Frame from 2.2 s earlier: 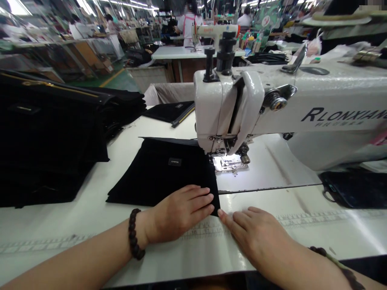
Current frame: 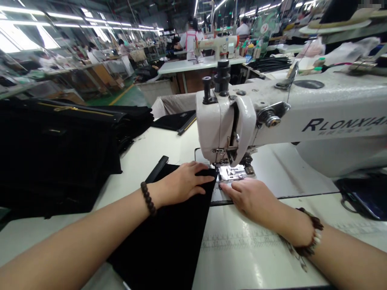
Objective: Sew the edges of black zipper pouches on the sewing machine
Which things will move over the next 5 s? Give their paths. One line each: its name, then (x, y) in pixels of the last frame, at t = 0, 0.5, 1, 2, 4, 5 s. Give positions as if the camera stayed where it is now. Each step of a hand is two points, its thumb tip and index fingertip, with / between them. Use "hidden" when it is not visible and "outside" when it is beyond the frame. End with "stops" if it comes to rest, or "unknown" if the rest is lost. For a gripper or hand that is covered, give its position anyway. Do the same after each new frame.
black zipper pouch: (166, 226) (186, 243) (183, 251) (187, 271) (189, 248) (186, 177)
left hand: (204, 191)/(213, 181) (215, 193)/(218, 179) outside outside outside (220, 219)/(222, 218)
right hand: (231, 191)/(222, 186) (233, 193)/(223, 187) outside outside outside (231, 227)/(231, 229)

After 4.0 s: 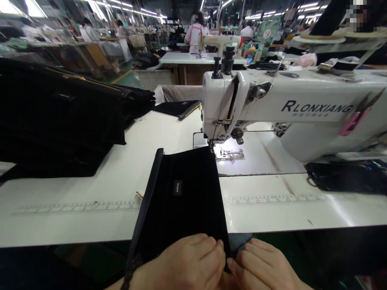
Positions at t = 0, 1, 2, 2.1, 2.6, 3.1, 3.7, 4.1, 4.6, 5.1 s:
black zipper pouch: (184, 201) (185, 152) (184, 132) (183, 131) (182, 131) (180, 151) (176, 188) (176, 189) (178, 186) (175, 184)
left hand: (218, 267)/(225, 264) (211, 182)/(213, 185) (205, 151)/(206, 154) stops
right hand: (243, 258)/(236, 278) (220, 191)/(219, 193) (220, 165)/(215, 165) (220, 165)/(215, 166) (219, 165)/(215, 167) (219, 167)/(217, 169) (237, 214)/(222, 198) (241, 212)/(222, 202) (250, 211)/(225, 209) (237, 196)/(219, 201)

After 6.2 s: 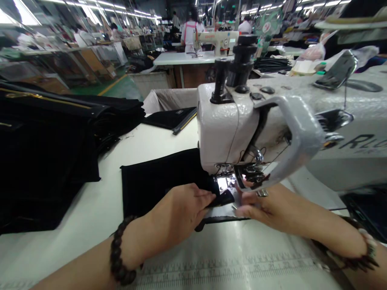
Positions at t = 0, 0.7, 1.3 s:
black zipper pouch: (166, 185) (166, 184) (167, 173)
left hand: (207, 212)/(214, 205) (204, 210)/(214, 195) (203, 191)/(212, 181)

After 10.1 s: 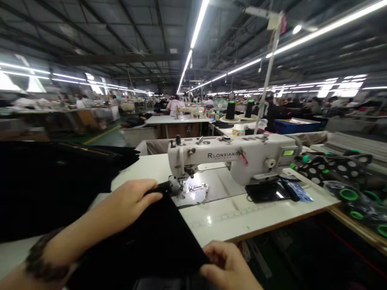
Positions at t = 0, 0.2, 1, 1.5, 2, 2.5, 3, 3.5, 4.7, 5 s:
black zipper pouch: (145, 242) (137, 241) (120, 278) outside (114, 247) (147, 211) (154, 216) stops
left hand: (161, 195)/(152, 205) (158, 187)/(147, 199) (157, 220)/(143, 235) (137, 225)/(128, 238) (150, 203)/(146, 210) (171, 184)/(167, 186) (174, 184)/(177, 187) (178, 187)/(176, 187) (178, 183)/(180, 185) (178, 185)/(181, 185)
right hand: (195, 274)/(195, 264) (192, 259)/(189, 264) (158, 235)/(165, 235) (148, 250)/(151, 243) (156, 240)/(150, 241) (175, 200)/(174, 205) (183, 206)/(181, 210) (182, 207)/(178, 209) (182, 210)/(178, 212) (182, 211)/(176, 210)

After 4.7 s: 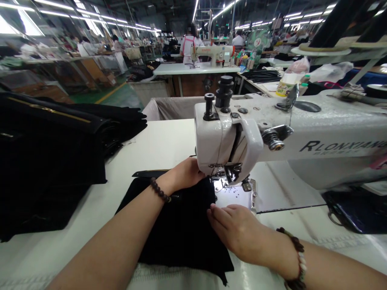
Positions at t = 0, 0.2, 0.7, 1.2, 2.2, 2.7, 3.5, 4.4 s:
black zipper pouch: (174, 223) (174, 222) (172, 222) (171, 221) (162, 207) (162, 208) (163, 208) (165, 205)
metal swing-away seam guide: (252, 192) (252, 192) (252, 192) (252, 192) (233, 201) (236, 189) stops
right hand: (219, 224)/(210, 220) (218, 225)/(206, 217) (218, 224)/(207, 216) (218, 223)/(206, 213) (236, 206)/(238, 200) (237, 265)/(229, 255) (220, 260)/(215, 237) (224, 277)/(217, 260)

